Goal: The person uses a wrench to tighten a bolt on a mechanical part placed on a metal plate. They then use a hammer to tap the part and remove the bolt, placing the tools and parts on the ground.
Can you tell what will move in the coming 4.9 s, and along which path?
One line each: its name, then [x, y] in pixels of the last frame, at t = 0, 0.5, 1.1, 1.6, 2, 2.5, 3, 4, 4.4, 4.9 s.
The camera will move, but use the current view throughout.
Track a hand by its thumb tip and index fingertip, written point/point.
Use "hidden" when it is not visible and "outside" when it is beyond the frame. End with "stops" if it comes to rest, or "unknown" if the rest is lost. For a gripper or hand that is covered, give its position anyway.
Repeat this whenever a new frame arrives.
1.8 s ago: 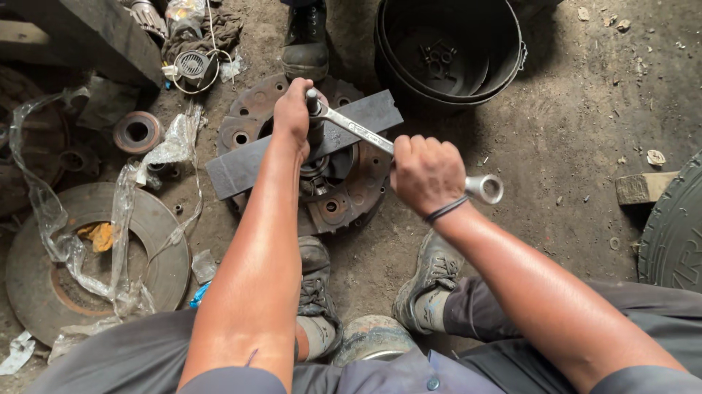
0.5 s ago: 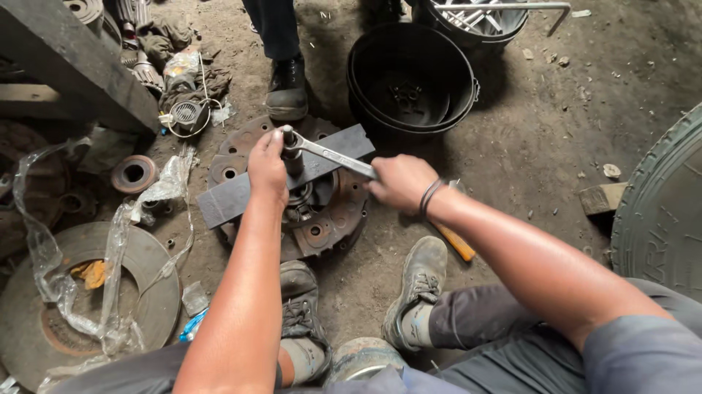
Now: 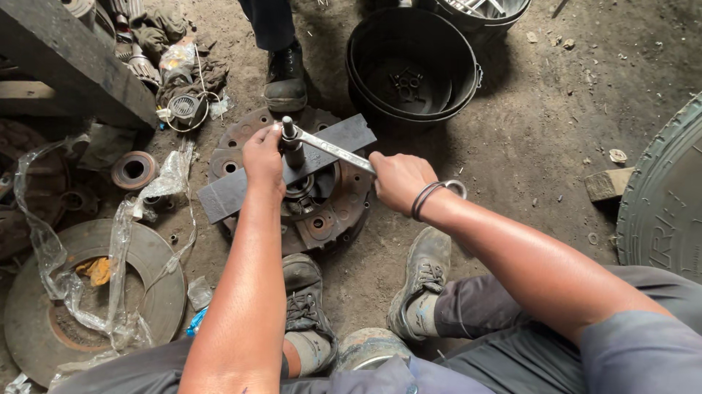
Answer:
silver double-ended ring wrench: [369, 166] [369, 157] [350, 88] [358, 99] [358, 100] [343, 105] [255, 148] [198, 117] [193, 131] [199, 181]
left hand: [276, 127]/[283, 125] [267, 114]/[292, 126] [276, 118]/[299, 124] [263, 125]/[296, 121] [291, 139]/[293, 125] [272, 117]/[249, 95] [266, 154]/[264, 147] [260, 115]/[259, 119] [159, 144]/[137, 143] [170, 214]/[155, 206]
right hand: [378, 171]/[382, 168] [371, 165]/[382, 163] [353, 81]/[366, 80] [375, 92]/[373, 92] [370, 100]/[373, 94] [354, 112]/[362, 113] [286, 187]/[291, 187] [296, 134]/[294, 114] [293, 135]/[291, 116] [298, 150]/[284, 117]

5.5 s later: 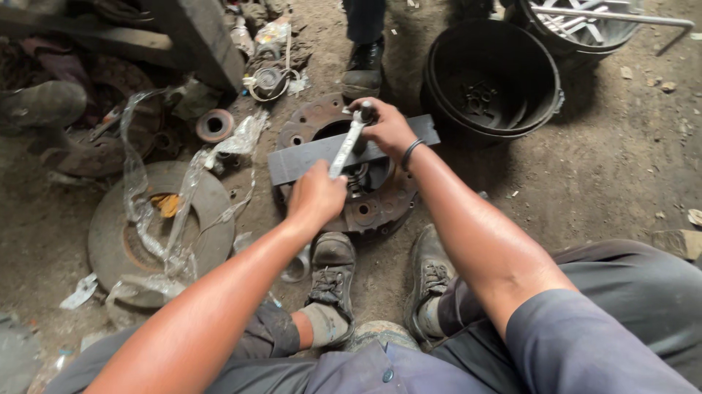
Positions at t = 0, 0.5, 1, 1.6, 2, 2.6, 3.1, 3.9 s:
silver double-ended ring wrench: [331, 175] [272, 87] [274, 84] [338, 191] [314, 171] [277, 73] [266, 93] [285, 144]
left hand: [344, 178]/[329, 176] [277, 96]/[284, 96] [270, 90]/[255, 84] [365, 229]/[321, 203] [328, 178]/[310, 179] [273, 69]/[272, 72] [271, 102]/[263, 100] [283, 150]/[275, 147]
right hand: [358, 133]/[351, 111] [347, 123]/[363, 104] [343, 119]/[360, 107] [357, 131]/[346, 104] [358, 123]/[355, 101] [346, 118]/[363, 107] [346, 120]/[357, 102] [351, 122]/[363, 101]

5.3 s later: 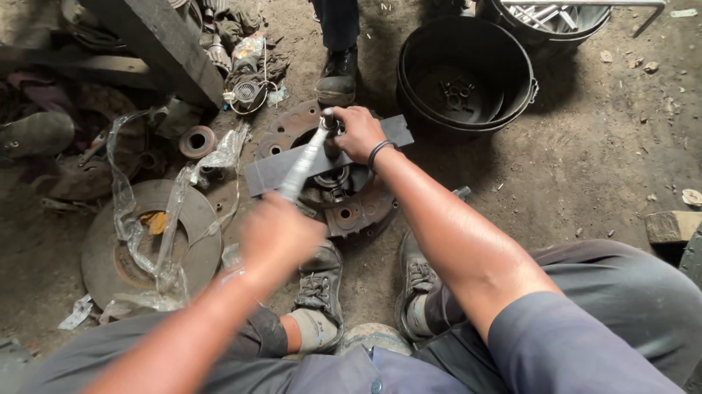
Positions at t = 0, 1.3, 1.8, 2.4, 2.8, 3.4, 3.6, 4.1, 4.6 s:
silver double-ended ring wrench: [288, 190] [245, 95] [278, 178] [256, 144] [260, 84] [247, 134] [304, 188] [257, 143] [250, 85]
left hand: [307, 216]/[275, 204] [264, 106]/[257, 106] [298, 188]/[273, 170] [260, 147]/[264, 143] [263, 87]/[264, 90] [265, 138]/[260, 132] [324, 195]/[295, 182] [258, 144]/[260, 143] [265, 90]/[263, 87]
right hand: [330, 139]/[324, 116] [322, 121]/[337, 111] [329, 135]/[323, 110] [328, 127]/[337, 109] [318, 125]/[342, 119] [327, 132]/[334, 111] [333, 142]/[327, 112] [330, 130]/[338, 112] [320, 119]/[343, 115]

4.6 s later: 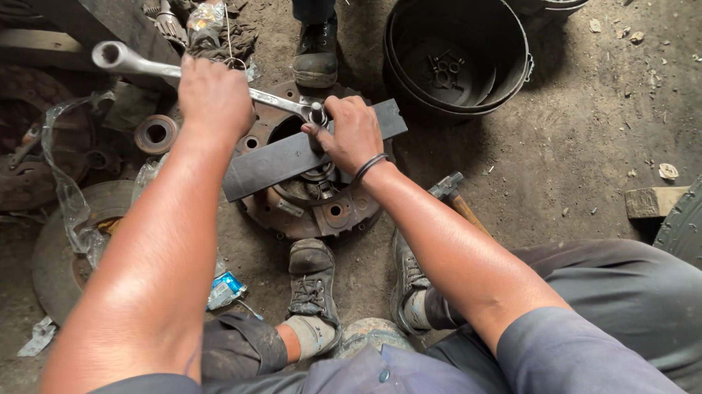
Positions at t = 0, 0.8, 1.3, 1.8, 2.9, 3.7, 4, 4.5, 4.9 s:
silver double-ended ring wrench: [215, 84] [295, 213] [211, 137] [210, 82] [217, 151] [205, 114] [300, 218] [205, 151] [225, 74]
left hand: [233, 89]/[231, 84] [312, 216]/[288, 213] [221, 151]/[220, 144] [236, 96]/[222, 86] [221, 158]/[223, 151] [224, 128]/[213, 122] [330, 225]/[293, 218] [211, 153]/[210, 154] [220, 73]/[217, 73]
right hand: [303, 126]/[330, 120] [323, 150]/[309, 112] [310, 135]/[328, 115] [299, 125]/[326, 110] [315, 133]/[323, 107] [308, 127]/[316, 105] [325, 147]/[315, 108] [310, 135]/[324, 114] [306, 126]/[332, 112]

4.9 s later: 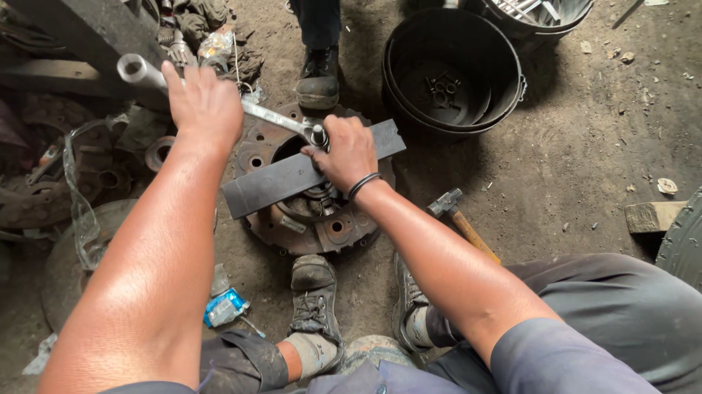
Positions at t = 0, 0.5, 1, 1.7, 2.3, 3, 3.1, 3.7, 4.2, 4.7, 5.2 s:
silver double-ended ring wrench: [228, 101] [208, 159] [268, 222] [233, 106] [232, 176] [245, 183] [213, 162] [215, 104] [281, 212] [217, 172] [238, 80]
left hand: [223, 100]/[221, 100] [229, 172]/[213, 156] [270, 239]/[259, 220] [229, 99]/[227, 100] [248, 191]/[232, 180] [265, 190]/[251, 178] [246, 172]/[238, 155] [228, 115]/[222, 113] [292, 222]/[265, 211] [224, 177]/[227, 173] [236, 76]/[235, 77]
right hand: [304, 149]/[329, 136] [307, 155]/[319, 134] [317, 154]/[315, 126] [305, 151]/[328, 138] [317, 156]/[322, 134] [311, 153]/[315, 125] [306, 155]/[316, 126] [294, 143]/[317, 125] [309, 150]/[296, 119] [305, 150]/[315, 126] [295, 138]/[324, 128]

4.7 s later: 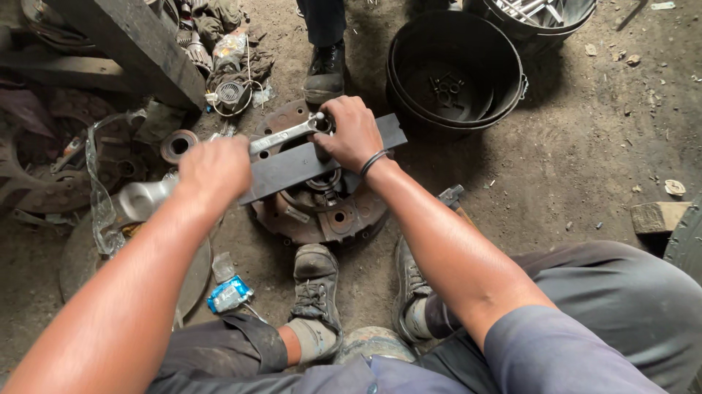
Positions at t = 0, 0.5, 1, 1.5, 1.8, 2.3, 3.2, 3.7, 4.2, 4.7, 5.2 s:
silver double-ended ring wrench: [230, 154] [254, 72] [261, 63] [263, 65] [230, 103] [300, 210] [266, 71] [248, 90] [300, 197] [230, 130] [256, 74]
left hand: [237, 159]/[239, 156] [252, 67]/[251, 69] [263, 60]/[262, 61] [261, 71]/[254, 66] [239, 111]/[230, 109] [315, 215]/[294, 214] [265, 59]/[264, 60] [260, 99]/[257, 98] [323, 201]/[294, 197] [226, 139]/[232, 134] [249, 79]/[253, 68]
right hand: [314, 137]/[324, 115] [304, 125]/[332, 116] [305, 124]/[329, 120] [304, 121]/[331, 124] [307, 135]/[323, 119] [325, 140]/[316, 115] [306, 127]/[333, 123] [305, 136]/[329, 124] [318, 136]/[313, 110] [309, 130]/[323, 110] [302, 122]/[326, 117]

